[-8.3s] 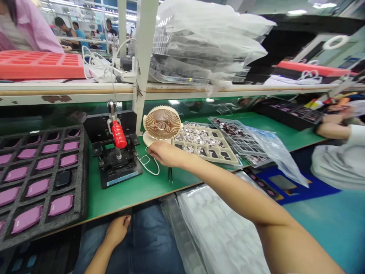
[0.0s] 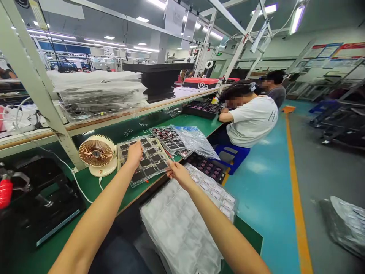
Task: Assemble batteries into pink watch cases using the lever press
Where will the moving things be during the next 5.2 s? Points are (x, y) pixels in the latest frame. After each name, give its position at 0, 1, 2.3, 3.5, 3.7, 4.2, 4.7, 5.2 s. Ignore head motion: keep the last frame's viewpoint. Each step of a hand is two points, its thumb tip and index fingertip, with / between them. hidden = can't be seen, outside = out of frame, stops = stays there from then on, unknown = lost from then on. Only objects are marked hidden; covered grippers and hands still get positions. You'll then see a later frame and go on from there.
clear tray of black squares: (145, 158) (132, 159) stops
black tweezers: (115, 189) (115, 189) (114, 181) (110, 191) (116, 188) (107, 200) (100, 229) (93, 234)
pink watch case: hidden hidden hidden outside outside (14, 258) (77, 232) (74, 239)
right hand: (167, 160)/(167, 166) (123, 193)/(127, 196) (116, 186)/(121, 189) (112, 191)/(115, 195) (110, 188)/(118, 190) (102, 203)/(102, 206) (89, 235)/(80, 230) (84, 239)/(71, 235)

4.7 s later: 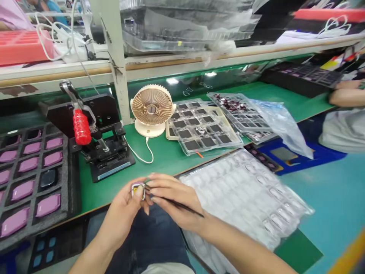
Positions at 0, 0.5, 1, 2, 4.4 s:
black tweezers: (178, 204) (163, 204) (164, 208) (161, 209) (217, 122)
pink watch case: (138, 190) (136, 196) (137, 197) (137, 199) hidden
left hand: (142, 187)/(148, 182) (141, 190)/(147, 186) (143, 193)/(146, 184) (142, 195)/(147, 188) unknown
right hand: (156, 201)/(151, 195) (147, 200)/(140, 196) (150, 204)/(144, 201) (149, 204)/(141, 202) (211, 125)/(208, 122)

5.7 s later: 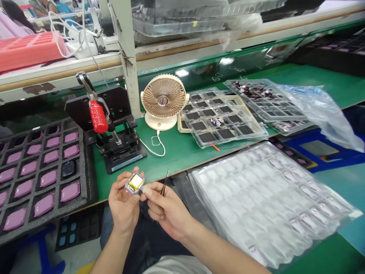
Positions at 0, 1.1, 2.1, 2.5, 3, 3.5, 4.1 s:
black tweezers: (164, 187) hidden hidden hidden (210, 217) (191, 227) (179, 222)
pink watch case: (135, 183) (171, 207) (222, 228) (191, 210) (167, 202) (163, 204) (156, 199)
pink watch back cover: hidden hidden (225, 207) (196, 202) (179, 200) (164, 203) (156, 198)
left hand: (140, 192)/(127, 183) (172, 209)/(160, 190) (226, 233)/(214, 214) (195, 218)/(189, 200) (169, 211)/(164, 188) (167, 217)/(160, 191) (155, 198)/(152, 187)
right hand: (146, 189)/(145, 197) (174, 229)/(183, 224) (229, 205)/(231, 209) (205, 201)/(201, 209) (183, 212)/(181, 202) (172, 214)/(168, 206) (162, 209)/(161, 194)

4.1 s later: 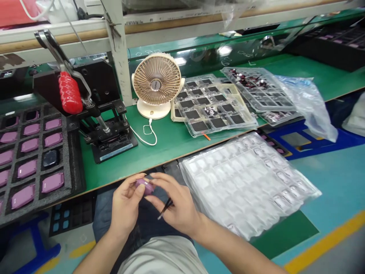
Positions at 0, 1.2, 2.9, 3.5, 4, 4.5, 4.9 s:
black tweezers: (166, 207) (49, 77) hidden hidden outside (33, 60) (116, 139)
pink watch case: (144, 186) (121, 161) hidden hidden (106, 137) hidden hidden
pink watch back cover: (145, 186) (121, 161) hidden hidden (106, 137) hidden hidden
red-handled press lever: (70, 93) (80, 104) (34, 7) (34, 7) (37, 6) (20, 49) (82, 96)
left hand: (144, 185)/(141, 175) (121, 160)/(126, 155) (119, 146)/(118, 131) unknown
right hand: (150, 195)/(150, 182) (69, 105)/(38, 93) (7, 130)/(5, 124) (20, 119)/(26, 111) outside (33, 61)/outside (106, 76)/(100, 87)

